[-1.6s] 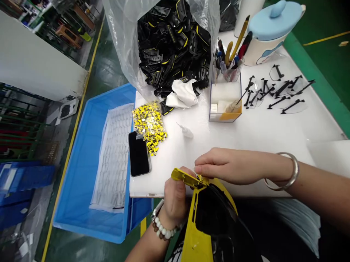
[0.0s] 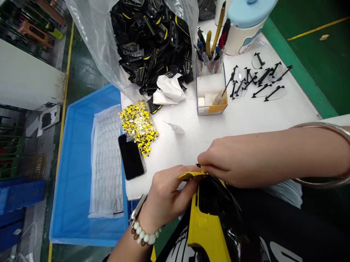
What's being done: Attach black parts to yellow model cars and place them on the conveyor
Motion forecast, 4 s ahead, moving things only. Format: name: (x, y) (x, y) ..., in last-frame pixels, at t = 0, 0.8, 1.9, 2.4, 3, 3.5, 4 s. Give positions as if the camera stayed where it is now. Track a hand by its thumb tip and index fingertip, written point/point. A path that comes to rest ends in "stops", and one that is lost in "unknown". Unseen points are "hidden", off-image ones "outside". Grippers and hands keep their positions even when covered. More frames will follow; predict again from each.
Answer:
left hand: (197, 177)/(206, 176) (198, 176)/(207, 174) (197, 180)/(204, 177) (196, 179)/(205, 176) (195, 178)/(203, 176) (196, 177)/(204, 175) (200, 176)/(206, 166)
right hand: (207, 168)/(220, 177) (205, 171)/(221, 179) (207, 174)/(220, 182) (201, 168)/(217, 176) (202, 171)/(216, 180) (198, 168)/(214, 179) (207, 155)/(220, 166)

